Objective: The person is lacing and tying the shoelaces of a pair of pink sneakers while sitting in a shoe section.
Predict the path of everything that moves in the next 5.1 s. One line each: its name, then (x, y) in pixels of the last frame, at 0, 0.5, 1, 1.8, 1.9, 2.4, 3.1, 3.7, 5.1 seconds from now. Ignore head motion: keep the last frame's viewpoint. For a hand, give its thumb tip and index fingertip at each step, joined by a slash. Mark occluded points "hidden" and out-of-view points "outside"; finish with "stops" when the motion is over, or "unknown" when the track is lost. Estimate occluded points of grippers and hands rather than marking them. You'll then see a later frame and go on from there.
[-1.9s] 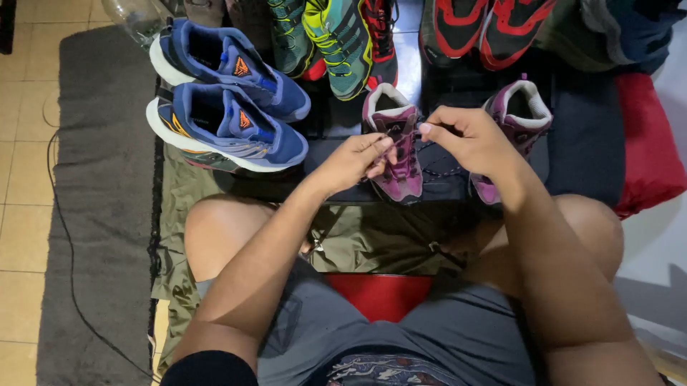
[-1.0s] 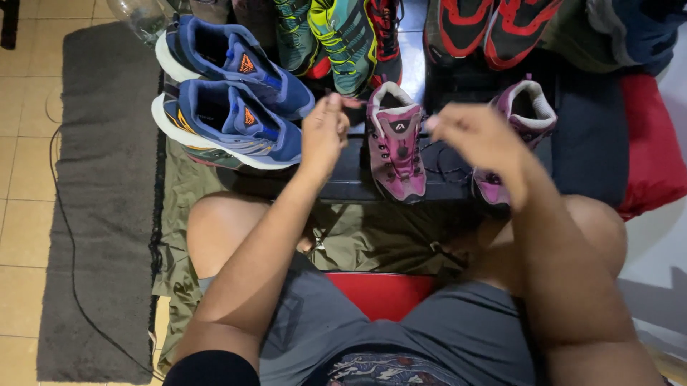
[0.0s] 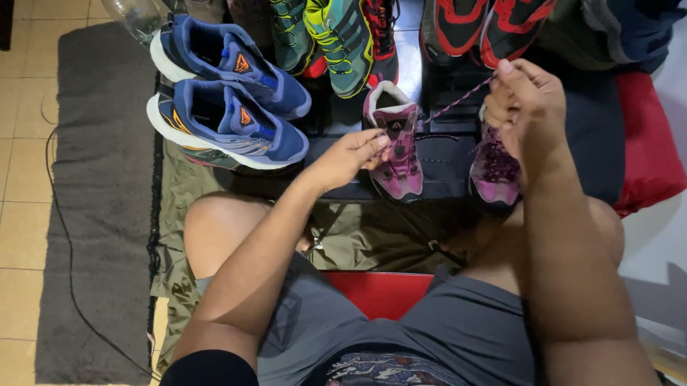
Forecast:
purple patterned shoelace: (435, 116) (431, 117) (432, 117) (432, 90) (369, 130) (393, 160) (413, 150) (390, 167) (385, 161)
left hand: (387, 140)/(386, 158) (384, 135)/(383, 152) (395, 159)/(404, 169) (347, 105)/(358, 126) (372, 129)/(375, 146) (394, 171)/(391, 175) (389, 162)/(372, 159) (397, 184)/(396, 180) (392, 152)/(397, 157)
right hand: (500, 65)/(509, 94) (482, 73)/(484, 97) (495, 63)/(495, 86) (510, 74)/(512, 61) (447, 107)/(447, 76) (397, 160)/(393, 154) (453, 154)/(453, 148) (399, 174)/(387, 158) (403, 157)/(400, 147)

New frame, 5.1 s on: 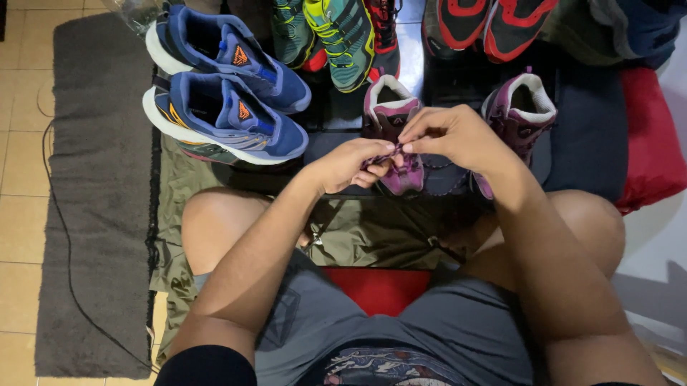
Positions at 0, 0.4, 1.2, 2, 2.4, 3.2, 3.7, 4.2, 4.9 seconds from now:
purple patterned shoelace: (386, 157) (400, 126) (397, 122) (401, 155) (401, 157) (405, 154) (398, 145) (416, 138) (406, 154)
left hand: (393, 148)/(399, 153) (387, 134)/(384, 122) (375, 124)/(377, 115) (392, 157)/(403, 157) (400, 163)/(407, 165) (403, 153)/(404, 168) (382, 132)/(383, 146) (392, 142)/(395, 155) (398, 162)/(402, 158)
right hand: (405, 153)/(402, 143) (420, 126)/(420, 114) (421, 127)/(422, 114) (407, 147)/(404, 146) (406, 153)/(401, 150) (411, 154)/(406, 151) (411, 151)/(409, 152) (440, 137)/(436, 138) (411, 148)/(406, 147)

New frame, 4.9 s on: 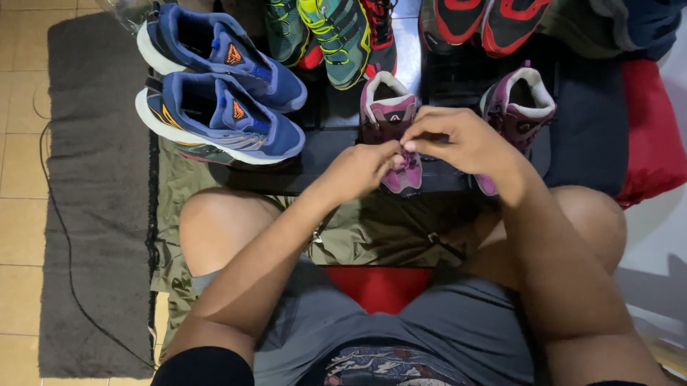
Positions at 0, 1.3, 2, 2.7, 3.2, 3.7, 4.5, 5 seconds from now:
purple patterned shoelace: (404, 152) (396, 132) (392, 134) (393, 140) (389, 124) (381, 148) (387, 121) (386, 137)
left hand: (395, 161)/(399, 157) (392, 131)/(398, 140) (391, 134)/(400, 134) (390, 138)/(397, 143) (397, 137)/(399, 138) (381, 129)/(380, 127) (401, 130)/(400, 123) (380, 119)/(382, 116)
right hand: (408, 146)/(403, 145) (401, 128)/(394, 124) (396, 135)/(394, 124) (399, 138)/(392, 128) (407, 113)/(403, 110) (392, 139)/(390, 139) (407, 130)/(411, 112) (395, 130)/(394, 125)

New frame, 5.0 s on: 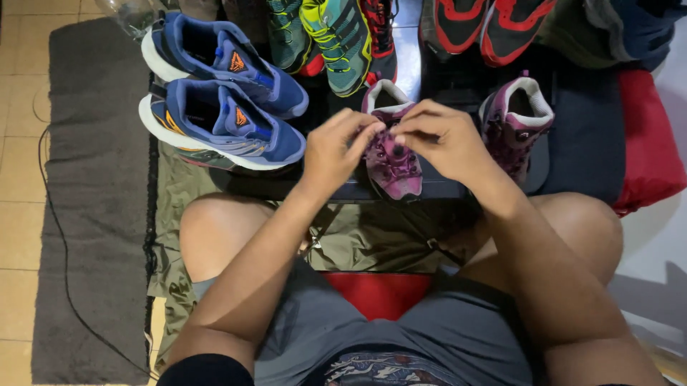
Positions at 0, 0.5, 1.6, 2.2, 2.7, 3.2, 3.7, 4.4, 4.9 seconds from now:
purple patterned shoelace: (386, 144) (374, 150) (371, 144) (390, 124) (391, 133) (390, 134) (395, 114) (383, 121) (366, 166)
left hand: (381, 126)/(382, 123) (388, 129)/(386, 123) (382, 124)/(382, 119) (394, 136)/(393, 110) (389, 135)/(391, 123) (390, 137)/(390, 121) (396, 142)/(393, 123) (395, 132)/(399, 130) (336, 86)/(347, 98)
right hand: (395, 137)/(394, 132) (388, 149)/(393, 134) (379, 159)/(382, 146) (403, 129)/(407, 117) (394, 135)/(395, 124) (395, 136)/(392, 122) (414, 111)/(415, 101) (396, 120)/(396, 113) (383, 164)/(380, 161)

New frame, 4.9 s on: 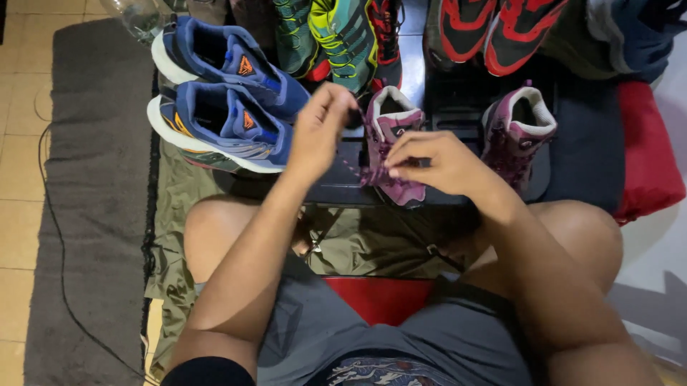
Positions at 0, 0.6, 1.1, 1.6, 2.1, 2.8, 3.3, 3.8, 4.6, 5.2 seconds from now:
purple patterned shoelace: (372, 172) (392, 135) (369, 159) (399, 118) (378, 152) (387, 151) (402, 121) (391, 148) (400, 125) (400, 130)
left hand: (345, 93)/(355, 104) (401, 144)/(403, 121) (394, 136)/(390, 129) (406, 153)/(404, 143) (382, 127)/(381, 125) (389, 133)/(390, 128) (404, 150)/(405, 147) (395, 135)/(394, 132) (390, 133)/(390, 132) (383, 132)/(388, 129)
right hand: (390, 170)/(387, 167) (416, 135)/(414, 122) (393, 159)/(390, 150) (419, 123)/(427, 112) (395, 159)/(395, 150) (397, 156)/(398, 150) (412, 125)/(412, 112) (398, 158)/(403, 143) (408, 131)/(415, 119) (404, 136)/(407, 126)

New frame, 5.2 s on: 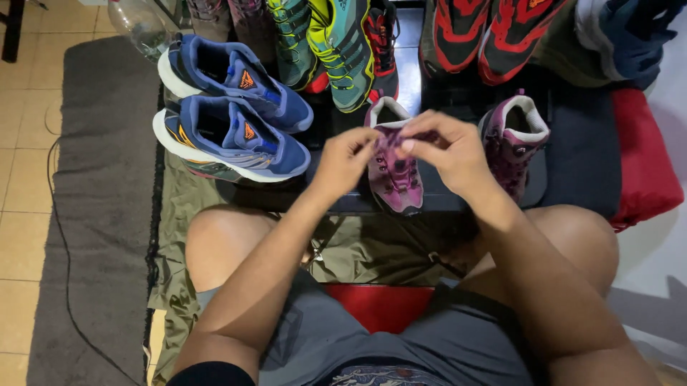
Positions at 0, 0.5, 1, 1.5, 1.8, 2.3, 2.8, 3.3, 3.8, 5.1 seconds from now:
purple patterned shoelace: (395, 139) (384, 161) (393, 152) (400, 134) (390, 148) (399, 136) (398, 138) (396, 149) (405, 137) (385, 148)
left hand: (379, 142)/(384, 139) (384, 137)/(383, 134) (391, 149)/(394, 146) (399, 159)/(399, 155) (380, 136)/(381, 135) (398, 158)/(401, 156) (395, 150)/(396, 150) (383, 137)/(380, 143) (395, 153)/(398, 159) (368, 136)/(383, 129)
right hand: (399, 146)/(401, 136) (393, 166)/(393, 155) (400, 152)/(398, 144) (402, 140)/(405, 128) (394, 157)/(396, 147) (405, 140)/(406, 129) (402, 143)/(406, 132) (394, 158)/(393, 148) (403, 141)/(405, 131) (389, 159)/(388, 144)

